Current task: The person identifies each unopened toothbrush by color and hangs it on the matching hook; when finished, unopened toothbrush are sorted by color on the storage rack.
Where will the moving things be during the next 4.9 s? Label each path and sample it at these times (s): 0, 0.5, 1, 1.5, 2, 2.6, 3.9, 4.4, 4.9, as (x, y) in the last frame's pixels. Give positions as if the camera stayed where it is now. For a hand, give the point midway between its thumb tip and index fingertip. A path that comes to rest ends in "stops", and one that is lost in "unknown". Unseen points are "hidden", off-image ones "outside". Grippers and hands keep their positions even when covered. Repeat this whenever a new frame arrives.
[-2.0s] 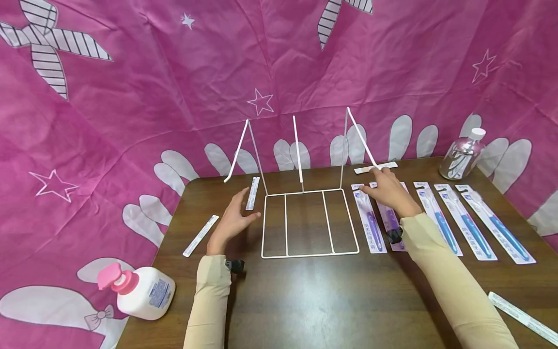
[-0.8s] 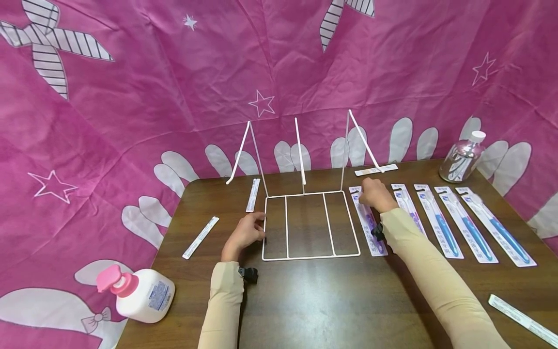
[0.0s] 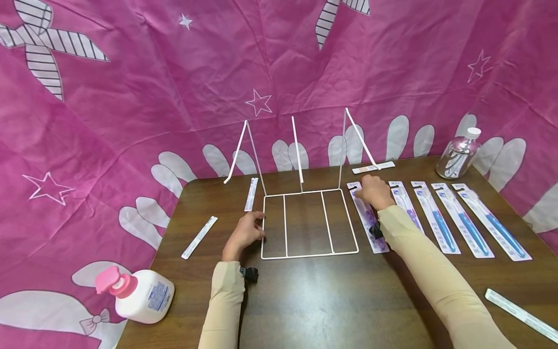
purple toothbrush in blister pack: (367, 217) (373, 213) (382, 209) (394, 202) (388, 206) (341, 214) (309, 210) (304, 195) (301, 175)
right hand: (359, 193) (367, 189) (376, 181) (393, 173) (393, 176) (338, 188) (300, 193) (297, 177) (294, 156)

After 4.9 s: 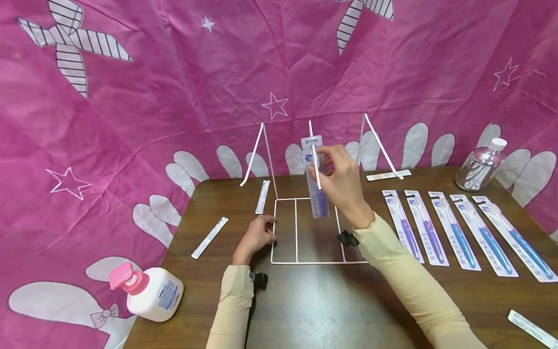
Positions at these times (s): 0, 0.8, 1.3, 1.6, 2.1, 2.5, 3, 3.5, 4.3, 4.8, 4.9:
purple toothbrush in blister pack: (316, 179) (310, 160) (309, 154) stops
purple toothbrush in blister pack: (404, 227) (404, 227) (404, 227) (404, 227) (404, 227) (404, 227) (401, 226) (403, 226) (417, 210) stops
right hand: (312, 160) (308, 138) (310, 141) (321, 153) (351, 186) (384, 195) (395, 201) (398, 200) (411, 184) (414, 179) (416, 179)

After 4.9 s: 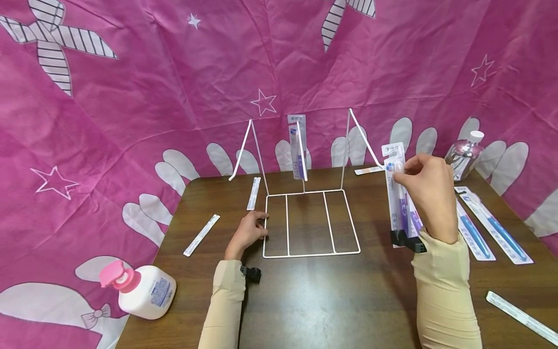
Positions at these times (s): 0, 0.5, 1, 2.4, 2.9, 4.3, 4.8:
purple toothbrush in blister pack: (398, 195) (402, 194) (402, 198) (316, 218) (311, 211) (302, 171) (301, 162)
right hand: (399, 171) (409, 166) (410, 173) (308, 198) (306, 193) (299, 152) (298, 142)

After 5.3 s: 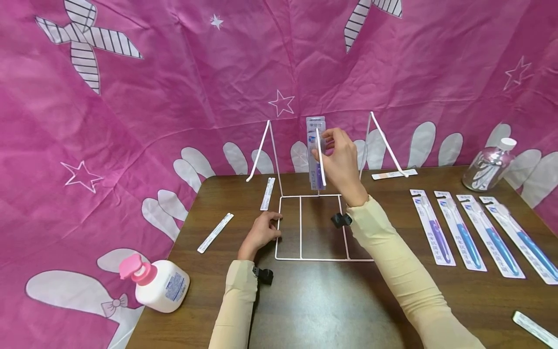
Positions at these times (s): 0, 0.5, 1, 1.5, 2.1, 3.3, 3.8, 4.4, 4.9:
purple toothbrush in blister pack: (432, 227) (432, 227) (432, 227) (432, 227) (429, 224) (427, 220) (427, 206) (429, 202) (427, 207)
right hand: (317, 144) (329, 156) (345, 175) (373, 190) (415, 191) (427, 190) (430, 176) (440, 175) (442, 180)

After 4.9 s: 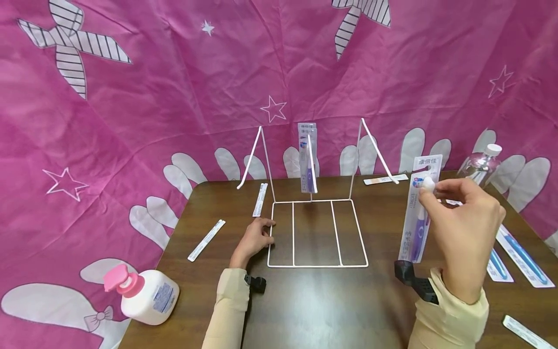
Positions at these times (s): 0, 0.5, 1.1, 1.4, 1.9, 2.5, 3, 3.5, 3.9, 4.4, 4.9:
purple toothbrush in blister pack: (418, 211) (415, 216) (379, 230) (341, 232) (323, 231) (320, 227) (317, 221) (315, 214) (314, 205) (312, 192) (312, 179)
right hand: (433, 185) (426, 195) (381, 207) (342, 210) (318, 212) (314, 209) (313, 207) (313, 202) (311, 193) (310, 179) (309, 164)

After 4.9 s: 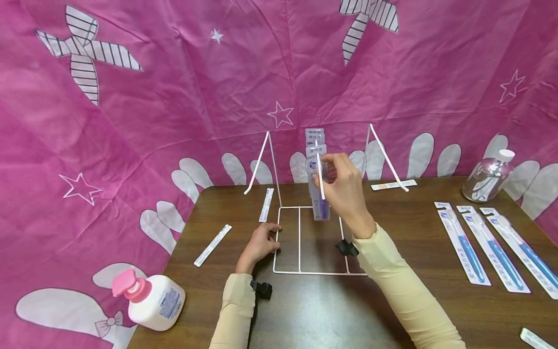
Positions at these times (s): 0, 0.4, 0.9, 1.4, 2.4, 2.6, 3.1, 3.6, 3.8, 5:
purple toothbrush in blister pack: (319, 184) (318, 178) (319, 174) stops
blue toothbrush in blister pack: (462, 243) (462, 243) (462, 243) (462, 243) (462, 243) (460, 241) (455, 237) (453, 236) (453, 235) (453, 209)
right hand: (317, 169) (316, 162) (316, 158) (320, 168) (405, 194) (418, 196) (449, 212) (456, 214) (456, 216) (452, 185)

